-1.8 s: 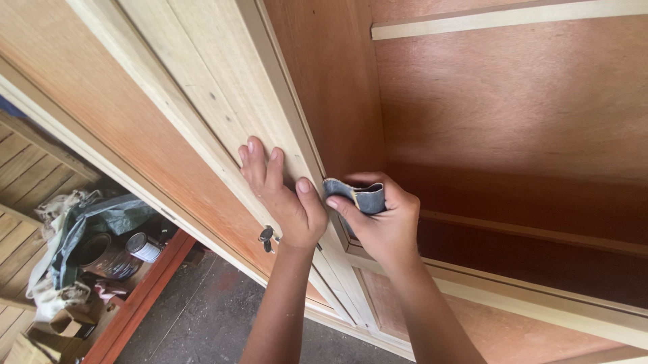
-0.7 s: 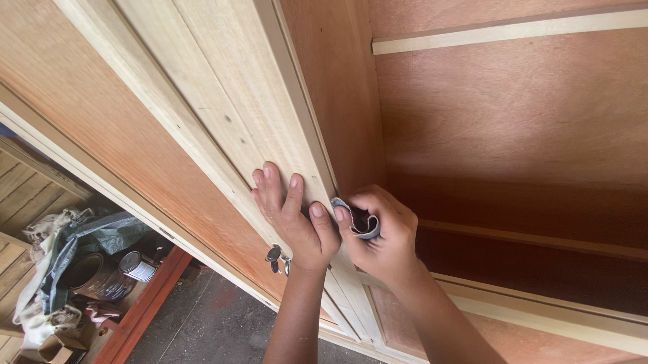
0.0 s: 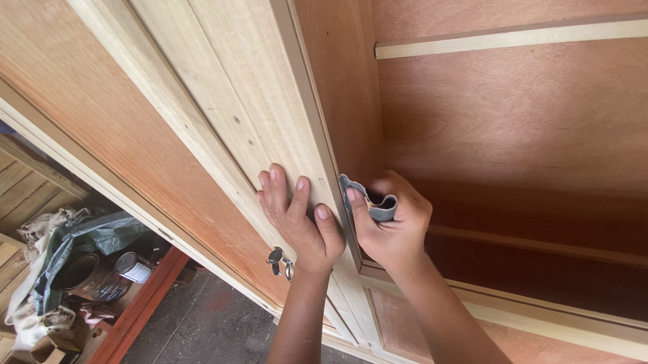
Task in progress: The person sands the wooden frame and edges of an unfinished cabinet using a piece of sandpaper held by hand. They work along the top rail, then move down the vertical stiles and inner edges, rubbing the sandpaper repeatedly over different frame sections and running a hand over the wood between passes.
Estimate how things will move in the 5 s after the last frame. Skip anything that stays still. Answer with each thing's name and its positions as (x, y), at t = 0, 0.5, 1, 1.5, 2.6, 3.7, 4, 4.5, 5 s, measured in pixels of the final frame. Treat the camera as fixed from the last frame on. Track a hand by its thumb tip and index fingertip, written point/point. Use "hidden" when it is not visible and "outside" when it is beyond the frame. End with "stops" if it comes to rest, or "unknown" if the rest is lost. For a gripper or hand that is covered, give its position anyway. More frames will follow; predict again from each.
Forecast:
folded dark gray sandpaper: (373, 204) (367, 217) (372, 202) (370, 218) (368, 197) (368, 201) (371, 196) (372, 208) (368, 198)
right hand: (352, 190)/(365, 201) (348, 201)/(362, 206) (351, 190)/(369, 202) (355, 205)/(367, 210) (353, 190)/(366, 194) (356, 199)/(366, 200) (353, 191)/(362, 191) stops

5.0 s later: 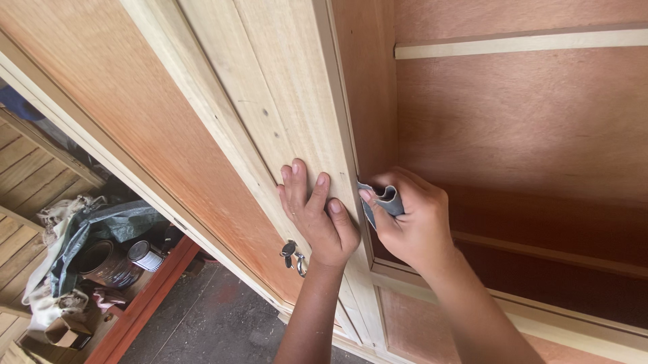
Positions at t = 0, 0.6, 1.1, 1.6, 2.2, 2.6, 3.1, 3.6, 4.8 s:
folded dark gray sandpaper: (383, 201) (381, 191) (375, 184) (375, 216) (359, 177) (357, 206) (370, 220) (385, 243) (398, 241)
left hand: (332, 200)/(322, 173) (332, 198)/(321, 173) (331, 201)/(320, 175) (328, 201)/(317, 175) (322, 197)/(311, 170) (315, 194)/(301, 169) (321, 197)/(310, 172) (349, 212)/(341, 183) (357, 222)/(352, 195)
right hand: (367, 197)/(374, 199) (363, 170)/(376, 177) (364, 179)/(375, 186) (363, 197)/(369, 200) (355, 178)/(365, 179) (356, 210)/(363, 205) (368, 222)/(369, 211) (392, 251)/(390, 242) (392, 256)/(397, 258)

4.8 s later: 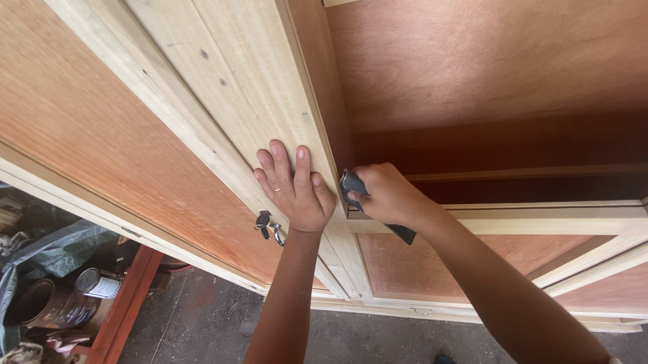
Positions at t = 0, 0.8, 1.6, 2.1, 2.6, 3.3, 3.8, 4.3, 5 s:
folded dark gray sandpaper: (353, 185) (350, 195) (364, 202) (373, 242) (383, 247) (395, 248) (394, 261) (400, 252) (400, 259)
left hand: (310, 172)/(299, 145) (312, 173)/(301, 147) (317, 170)/(308, 143) (327, 169)/(319, 140) (339, 168)/(333, 139) (363, 167)/(355, 135) (378, 166)/(360, 139) (379, 167)/(361, 140) (372, 169)/(353, 145)
right hand: (351, 201)/(356, 201) (361, 207)/(359, 204) (367, 211)/(369, 207) (367, 203)/(369, 163) (376, 205)/(374, 162) (384, 197)/(395, 170) (380, 196)/(394, 165) (381, 203)/(393, 184) (383, 203)/(391, 188)

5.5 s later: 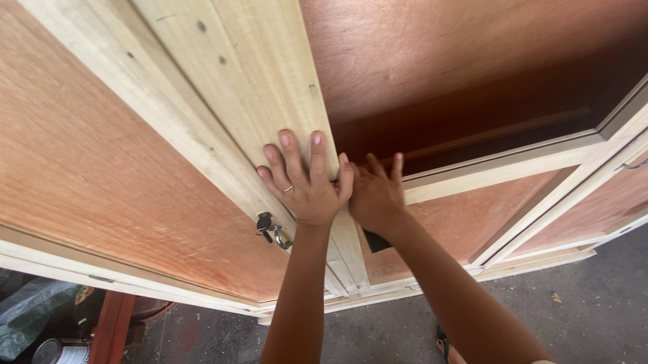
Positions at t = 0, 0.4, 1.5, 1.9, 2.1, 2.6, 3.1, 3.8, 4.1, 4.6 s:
folded dark gray sandpaper: (376, 240) (386, 239) (323, 193) (316, 198) (318, 196) (323, 194) (325, 190) (325, 194) (325, 192) (325, 187)
left hand: (339, 154)/(317, 135) (321, 160)/(298, 144) (282, 171)/(256, 147) (285, 171)/(259, 147) (288, 169)/(263, 145) (295, 166)/(269, 141) (297, 164)/(271, 141) stops
right hand: (358, 183)/(358, 168) (360, 189)/(354, 173) (328, 204)/(322, 201) (327, 203)/(325, 198) (327, 203)/(327, 195) (331, 199)/(332, 196) (327, 192)/(329, 190) (335, 200)/(335, 194) (328, 192)/(332, 189) (330, 191)/(331, 192)

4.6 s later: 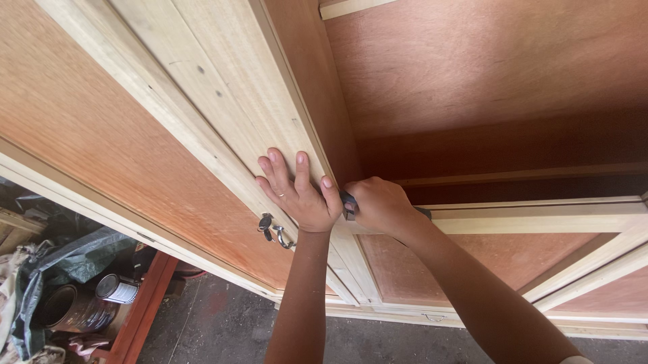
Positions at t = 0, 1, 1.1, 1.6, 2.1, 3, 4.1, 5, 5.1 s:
folded dark gray sandpaper: (349, 203) (376, 189) (375, 197) (365, 201) (339, 199) (334, 204) (340, 204) (335, 198) (335, 202)
left hand: (321, 176)/(298, 151) (339, 173)/(334, 143) (340, 174)/(334, 145) (333, 174)/(323, 146) (312, 179)/(288, 155) (306, 187)/(281, 165) stops
right hand: (353, 208)/(355, 209) (377, 197)/(379, 195) (377, 203)/(377, 201) (372, 206)/(370, 202) (347, 208)/(349, 203) (342, 213)/(344, 210) (346, 213)/(353, 209) stops

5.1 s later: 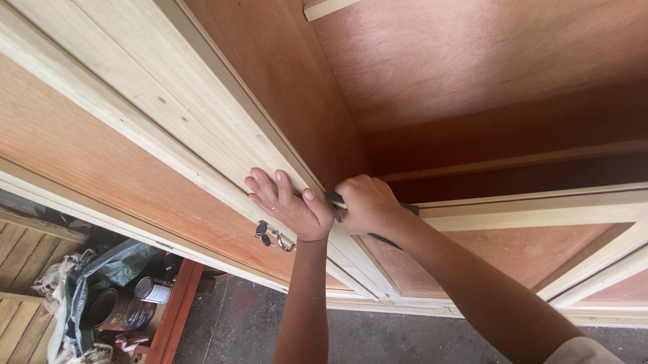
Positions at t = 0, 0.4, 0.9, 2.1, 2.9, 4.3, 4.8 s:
folded dark gray sandpaper: (335, 202) (335, 195) (326, 173) (327, 172) (315, 160) (321, 149) (330, 163)
left hand: (305, 190)/(275, 170) (305, 188)/(275, 167) (305, 187)/(275, 166) (307, 185)/(278, 164) (309, 181)/(281, 160) stops
right hand: (344, 212)/(350, 207) (339, 202)/(344, 197) (328, 190)/(337, 187) (323, 176)/(333, 174) (326, 171)/(332, 167) (320, 161)/(333, 161) (320, 167)/(334, 164)

